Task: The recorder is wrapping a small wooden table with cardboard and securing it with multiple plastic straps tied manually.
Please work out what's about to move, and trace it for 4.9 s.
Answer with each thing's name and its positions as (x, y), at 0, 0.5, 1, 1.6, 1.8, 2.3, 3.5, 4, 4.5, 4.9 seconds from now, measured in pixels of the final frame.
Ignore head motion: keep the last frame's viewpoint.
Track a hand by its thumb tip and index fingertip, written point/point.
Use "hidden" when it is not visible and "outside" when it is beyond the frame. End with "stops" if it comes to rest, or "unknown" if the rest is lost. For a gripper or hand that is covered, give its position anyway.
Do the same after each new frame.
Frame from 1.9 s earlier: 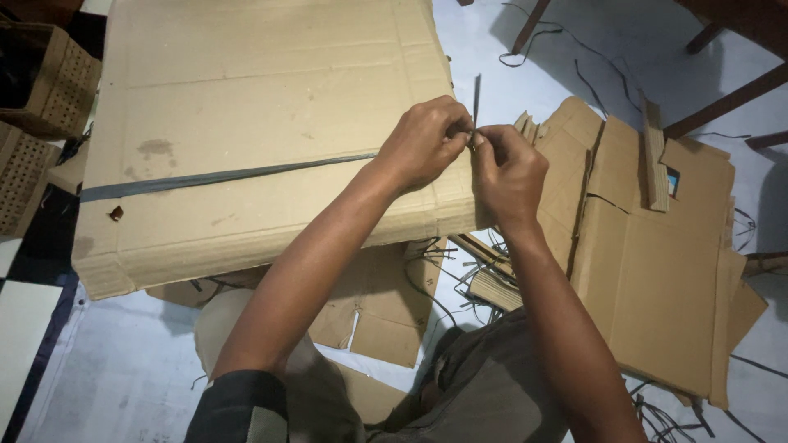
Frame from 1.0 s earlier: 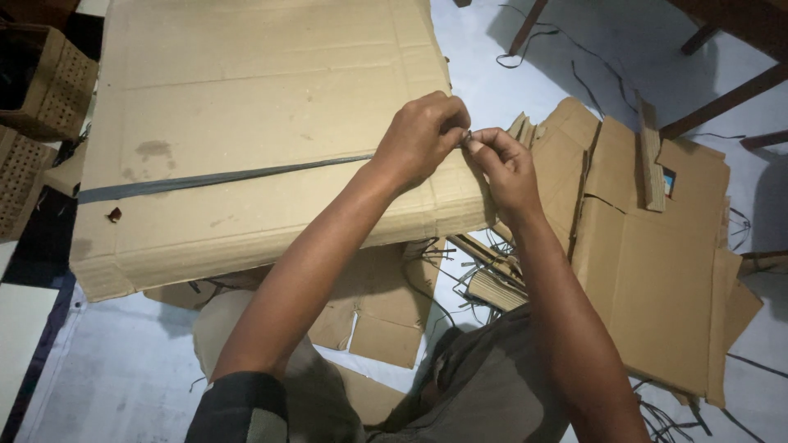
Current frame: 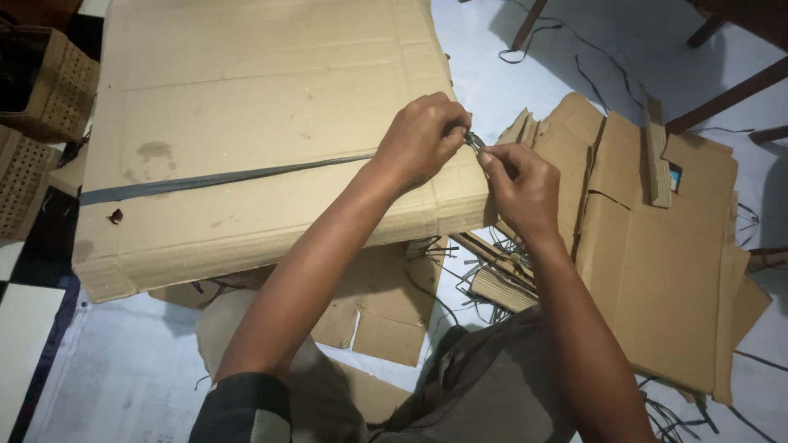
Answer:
dark grey plastic strap: (277, 170) (273, 169) (275, 166) (269, 169) (275, 168) (261, 155) stops
dark grey plastic strap: hidden hidden hidden hidden hidden hidden (568, 395) (501, 340) (329, 279) (247, 248)
left hand: (456, 133)/(466, 126) (453, 128)/(456, 125) (457, 140)/(467, 147) (474, 160)/(488, 148) (486, 217)/(505, 208) (459, 322)/(466, 320) (456, 333)/(466, 331) (432, 296)/(437, 298) (315, 272)/(312, 273) (134, 277)/(122, 282)
right hand: (485, 159)/(484, 153) (489, 174)/(488, 175) (490, 179)/(485, 171) (500, 205)/(495, 192) (503, 226)/(499, 221) (534, 295)/(528, 285) (513, 349)/(513, 340) (441, 293)/(443, 289) (339, 283)/(340, 280) (263, 258)/(262, 269)

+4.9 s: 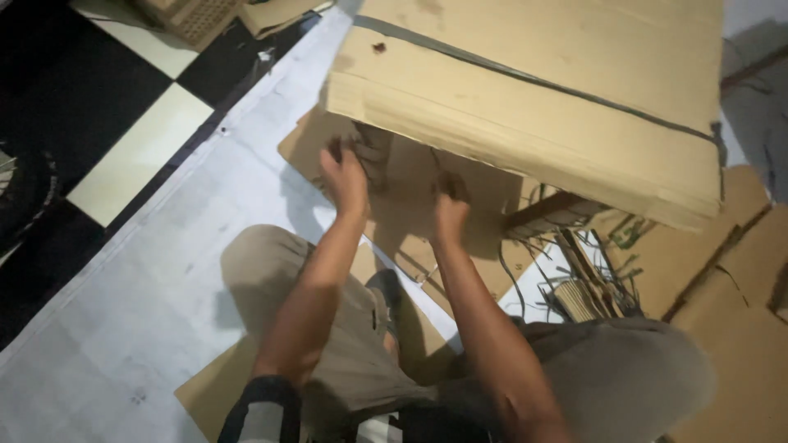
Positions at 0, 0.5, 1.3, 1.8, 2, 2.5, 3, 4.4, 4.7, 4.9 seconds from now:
dark grey plastic strap: (436, 160) (431, 166) (422, 176) (440, 216) (442, 213) (450, 211) (442, 198) (425, 178) (423, 179) (413, 195)
left hand: (346, 140)/(322, 140) (343, 111)/(338, 114) (412, 185)/(416, 209) (502, 241)/(505, 261) (512, 234)/(522, 247) (516, 218)/(505, 222) (518, 220)/(501, 222) (515, 190)/(513, 188) (512, 187)/(510, 188) (493, 188)/(492, 190)
right hand: (441, 176)/(439, 184) (404, 137)/(404, 133) (433, 202)/(432, 209) (520, 204)/(518, 210) (531, 226)/(531, 214) (537, 227)/(537, 250) (550, 227)/(543, 217) (619, 185)/(626, 179) (636, 187)/(644, 184) (679, 196)/(687, 201)

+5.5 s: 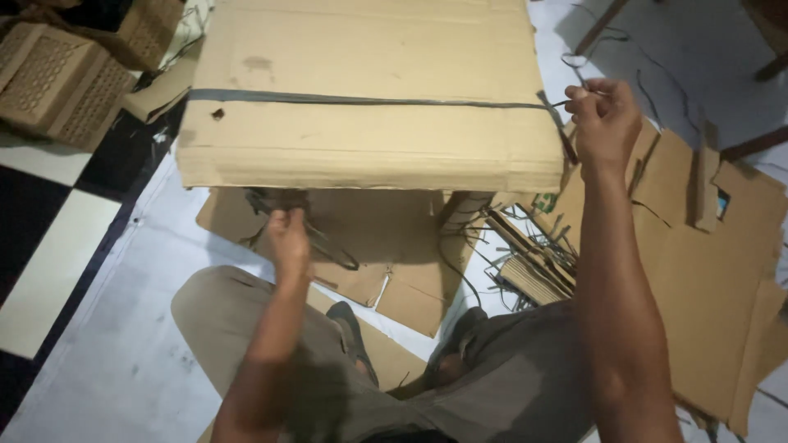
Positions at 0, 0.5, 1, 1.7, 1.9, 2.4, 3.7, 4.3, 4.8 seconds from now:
dark grey plastic strap: (337, 256) (206, 245) (514, 73) (352, 60) (363, 68) (358, 76) (360, 75) (364, 74) (361, 67)
left hand: (297, 215)/(298, 218) (147, 179)/(157, 182) (236, 17)/(243, 5) (503, 61)/(508, 63) (531, 68)/(534, 68) (537, 68)/(539, 56) (525, 74)/(522, 78) (530, 79)/(530, 80) (526, 65)/(533, 53)
right hand: (580, 96)/(589, 88) (541, 90)/(543, 88) (543, 94)/(542, 95) (542, 95)/(541, 92) (544, 94)/(547, 92) (556, 71)/(551, 68) (558, 68)/(560, 69) (545, 68)/(547, 59) (542, 78)/(539, 77)

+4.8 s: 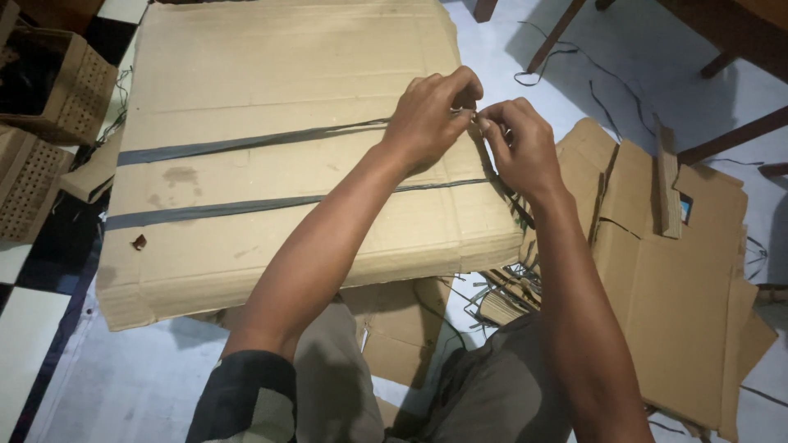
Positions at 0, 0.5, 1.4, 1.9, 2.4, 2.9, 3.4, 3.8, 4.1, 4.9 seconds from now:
left hand: (468, 114)/(473, 104) (477, 128)/(509, 92) (472, 114)/(464, 117) (477, 105)/(474, 111) (480, 107)/(470, 112) (485, 108)/(484, 114) (470, 127)/(476, 121) (469, 125)/(473, 123) stops
right hand: (487, 124)/(484, 124) (494, 116)/(487, 122) (492, 122)/(488, 127) (485, 127)/(477, 131) (501, 117)/(499, 139) (476, 132)/(473, 129) (487, 128)/(482, 132) (490, 127)/(497, 128) (489, 126)/(484, 125) (485, 128)/(483, 126)

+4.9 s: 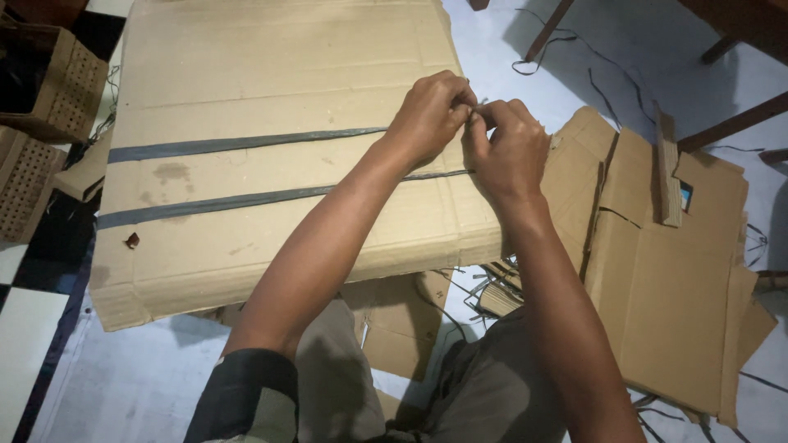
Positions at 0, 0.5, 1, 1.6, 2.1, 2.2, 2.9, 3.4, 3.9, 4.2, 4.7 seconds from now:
dark grey plastic strap: (287, 138) (288, 138) (292, 137) (293, 138) (294, 140) (294, 140) (289, 141) (408, 140) stops
left hand: (462, 111)/(469, 114) (465, 110)/(468, 113) (466, 114)/(466, 121) (457, 110)/(452, 113) (473, 117)/(474, 112) (472, 118)/(470, 122) (468, 100)/(468, 98) (503, 200)/(501, 193) (477, 294)/(479, 288) (465, 311)/(471, 308) (454, 332)/(462, 326)
right hand: (479, 119)/(477, 117) (488, 117)/(477, 118) (490, 117)/(481, 118) (492, 132)/(485, 141) (494, 134)/(486, 134) (494, 136)/(486, 132) (511, 141)/(506, 133) (510, 186)/(508, 178) (519, 255)/(517, 249) (519, 317)/(517, 315) (481, 351)/(483, 344)

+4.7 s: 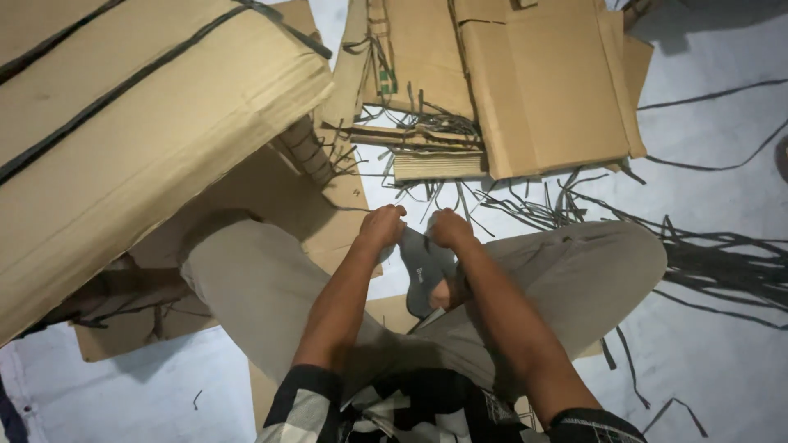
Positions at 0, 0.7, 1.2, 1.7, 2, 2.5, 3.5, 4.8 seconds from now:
dark grey plastic strap: hidden (545, 226) (533, 223) (467, 223) (468, 223) (467, 225) (374, 207) hidden
left hand: (399, 223)/(404, 215) (407, 222)/(412, 217) (404, 221)/(408, 215) (401, 218)/(407, 212) (400, 217)/(405, 212) (403, 217)/(407, 212) (341, 182)/(342, 184) (9, 301)/(23, 296)
right hand: (433, 226)/(433, 220) (518, 219)/(526, 213) (498, 227)/(503, 222) (472, 203)/(464, 200) (470, 196)/(464, 194) (466, 198)/(463, 195) (359, 194)/(358, 192) (100, 251)/(114, 251)

